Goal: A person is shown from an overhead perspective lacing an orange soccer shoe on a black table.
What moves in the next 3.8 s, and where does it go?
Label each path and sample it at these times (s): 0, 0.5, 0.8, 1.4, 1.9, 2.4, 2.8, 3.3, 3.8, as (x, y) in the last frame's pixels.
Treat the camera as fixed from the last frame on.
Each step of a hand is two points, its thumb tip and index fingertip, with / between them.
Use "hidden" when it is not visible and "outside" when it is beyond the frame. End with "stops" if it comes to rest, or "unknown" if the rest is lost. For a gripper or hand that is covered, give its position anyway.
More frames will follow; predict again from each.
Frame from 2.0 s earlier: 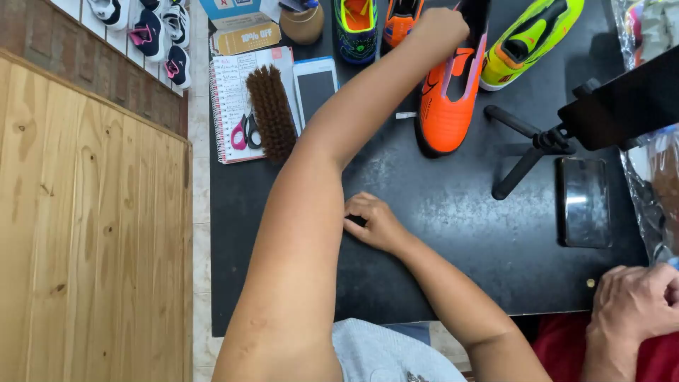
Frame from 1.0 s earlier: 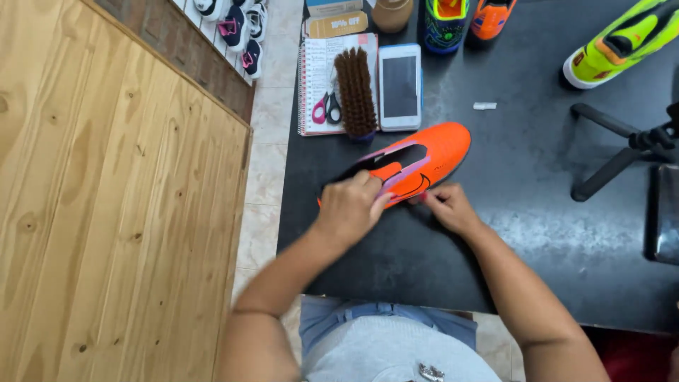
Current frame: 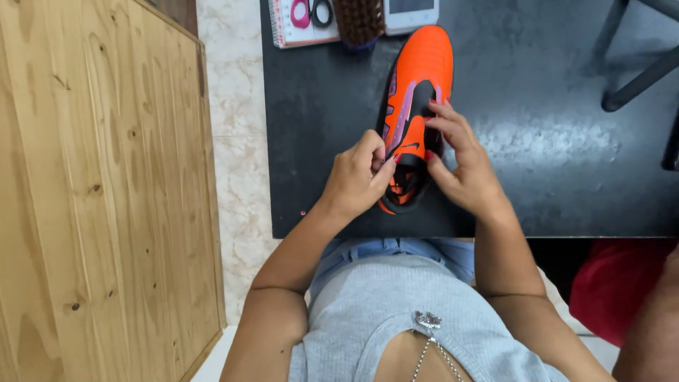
orange soccer shoe with purple trim: (418, 119) (410, 119) (409, 120) (410, 119) (410, 124) (404, 138) stops
black shoelace: hidden hidden hidden hidden hidden (429, 117) (391, 78) (401, 115) (363, 139)
left hand: (393, 162)/(378, 158) (399, 169)/(380, 174) (398, 174)/(385, 170) (403, 160)/(413, 147) (402, 165)/(413, 149) (418, 129)/(428, 119) (362, 83)/(367, 70) (374, 104)/(386, 93) (442, 189)/(429, 205)
right hand: (429, 150)/(427, 121) (412, 165)/(411, 142) (419, 159)/(420, 167) (396, 236)/(401, 191) (409, 223)/(397, 197) (450, 102)/(442, 106) (488, 51)/(458, 50) (438, 144)/(427, 154) (422, 200)/(438, 208)

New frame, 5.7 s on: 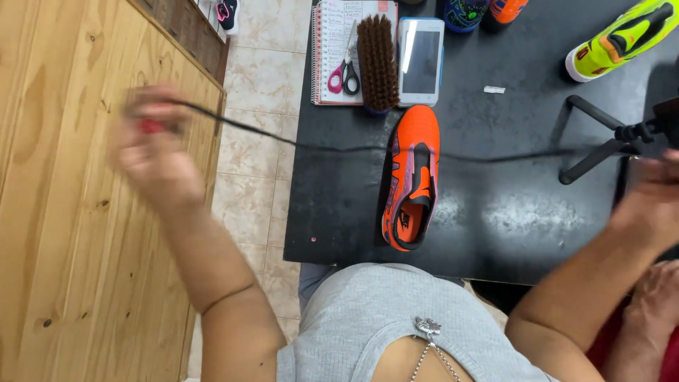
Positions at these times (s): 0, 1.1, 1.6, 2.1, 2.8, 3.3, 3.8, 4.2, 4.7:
orange soccer shoe with purple trim: (412, 177) (412, 177) (412, 177) (410, 175) (418, 199) stops
black shoelace: (393, 151) (405, 151) (385, 129) (388, 95) (385, 122) stops
left hand: (147, 114)/(156, 95) (395, 181)/(409, 169) (346, 89)/(353, 87) (394, 137)/(396, 134) (394, 180)/(395, 172) (400, 175)/(398, 168) (403, 174)/(406, 168) (405, 173)/(404, 173) (404, 175)/(401, 174)
right hand: outside (436, 137)/(439, 160) (528, 28)/(495, 55) (434, 127)/(428, 135) (465, 159)/(478, 138) (413, 190)/(416, 183) (409, 186)/(413, 180) stops

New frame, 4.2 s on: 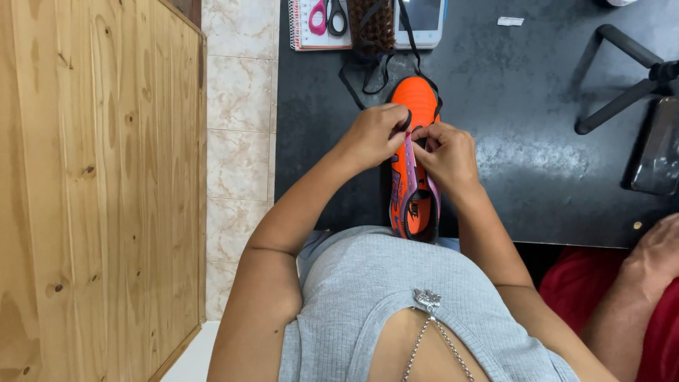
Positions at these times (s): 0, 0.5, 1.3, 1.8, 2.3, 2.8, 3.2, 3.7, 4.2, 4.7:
orange soccer shoe with purple trim: (414, 159) (413, 159) (413, 160) (418, 163) (421, 164) (428, 163) (428, 163) (428, 163) (428, 163) (418, 160)
black shoelace: (380, 72) (379, 72) (378, 75) (381, 79) (456, 130) (449, 110) (446, 105) (447, 103) (439, 104) (436, 101)
left hand: (403, 131)/(401, 131) (402, 133)/(398, 133) (420, 176)/(403, 130) (421, 170)/(407, 122) (412, 166)/(406, 133) (455, 185)/(461, 186) (458, 167)/(460, 180) (477, 166)/(469, 186) (404, 144)/(399, 123) (417, 139)/(412, 143)
right hand: (407, 145)/(412, 139) (407, 143)/(412, 138) (414, 145)/(415, 136) (422, 144)/(422, 138) (645, 157)/(640, 156) (453, 194)/(454, 192) (449, 205)/(435, 204) (456, 204)/(452, 204) (543, 130)/(546, 122) (450, 123)/(453, 119)

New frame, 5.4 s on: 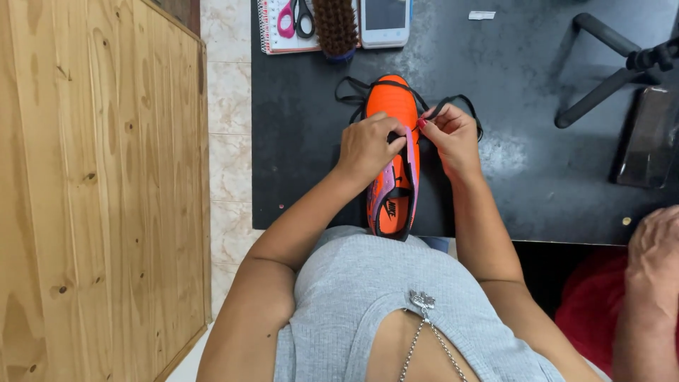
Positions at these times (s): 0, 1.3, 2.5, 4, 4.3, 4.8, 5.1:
orange soccer shoe with purple trim: (394, 157) (388, 155) (392, 156) (382, 153) (383, 157) (379, 163) (379, 163)
black shoelace: (412, 92) (397, 86) (405, 83) (409, 76) (412, 79) (390, 77) (389, 84)
left hand: (403, 140)/(402, 135) (400, 137)/(392, 137) (401, 139)/(396, 140) (395, 130)/(394, 133) (390, 145)/(386, 149) (371, 222)/(366, 227) (384, 184)/(382, 188)
right hand: (421, 122)/(424, 116) (412, 126)/(411, 118) (408, 126)/(411, 118) (407, 120)/(408, 114) (402, 127)/(399, 109) (431, 127)/(428, 117) (395, 195)/(393, 161)

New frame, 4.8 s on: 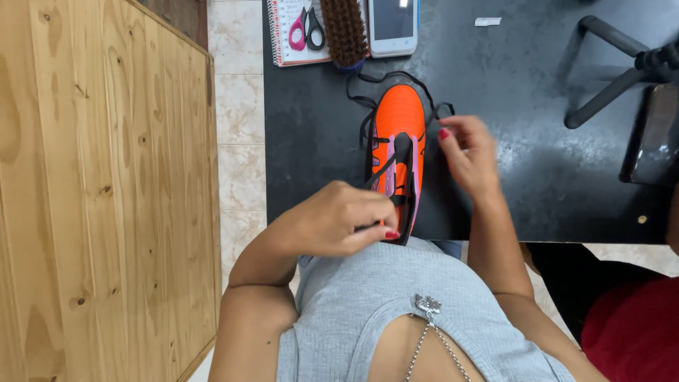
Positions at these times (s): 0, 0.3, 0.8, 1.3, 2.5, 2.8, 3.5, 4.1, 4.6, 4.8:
black shoelace: (408, 85) (407, 92) (399, 91) (398, 87) (399, 88) (400, 87) (372, 206) (390, 166) (384, 121) (383, 113)
left hand: (393, 227)/(389, 232) (405, 189)/(403, 194) (391, 157)/(407, 142) (385, 154)/(392, 152) (393, 165)/(394, 159) (399, 171)/(398, 166) (322, 350)/(339, 351) (371, 208)/(376, 209) (401, 178)/(378, 160) (400, 175)/(378, 178)
right hand: (445, 131)/(441, 122) (415, 199)/(412, 166) (417, 169)/(398, 180) (418, 164)/(398, 175) (389, 170)/(393, 195) (387, 176)/(391, 193) (393, 110)/(385, 94) (428, 123)/(436, 136) (437, 99)/(432, 93) (422, 76)/(427, 82)

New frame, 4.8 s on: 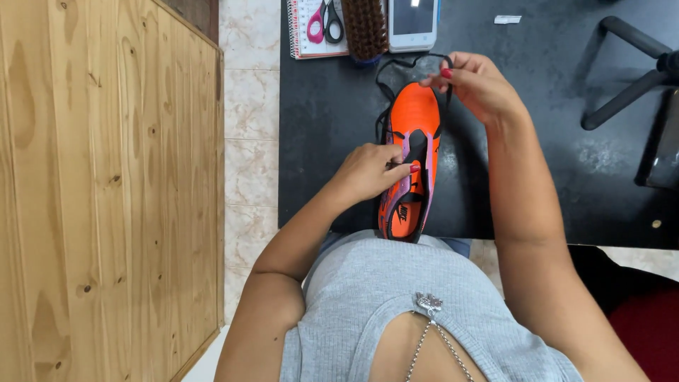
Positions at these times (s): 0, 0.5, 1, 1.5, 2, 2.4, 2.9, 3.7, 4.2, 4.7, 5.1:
black shoelace: (398, 106) (394, 111) (398, 130) (410, 172) (396, 164) (407, 157) (408, 156) (411, 170) (408, 167) (410, 161) (411, 159)
left hand: (413, 168)/(390, 171) (412, 170)/(396, 173) (420, 212)/(405, 215) (410, 276)/(386, 274) (373, 196)/(356, 160) (391, 174)/(387, 160) (399, 192)/(391, 195) (400, 214)/(389, 216) (398, 193)/(393, 198) (400, 187)/(395, 192) (401, 187)/(397, 191)
right hand: (438, 70)/(443, 76) (420, 61)/(419, 87) (426, 77)/(435, 104) (426, 77)/(429, 111) (422, 98)/(416, 103) (425, 82)/(410, 100) (422, 88)/(403, 111) (429, 132)/(414, 131) (430, 142)/(423, 127) (427, 142)/(411, 130) (431, 122)/(413, 119)

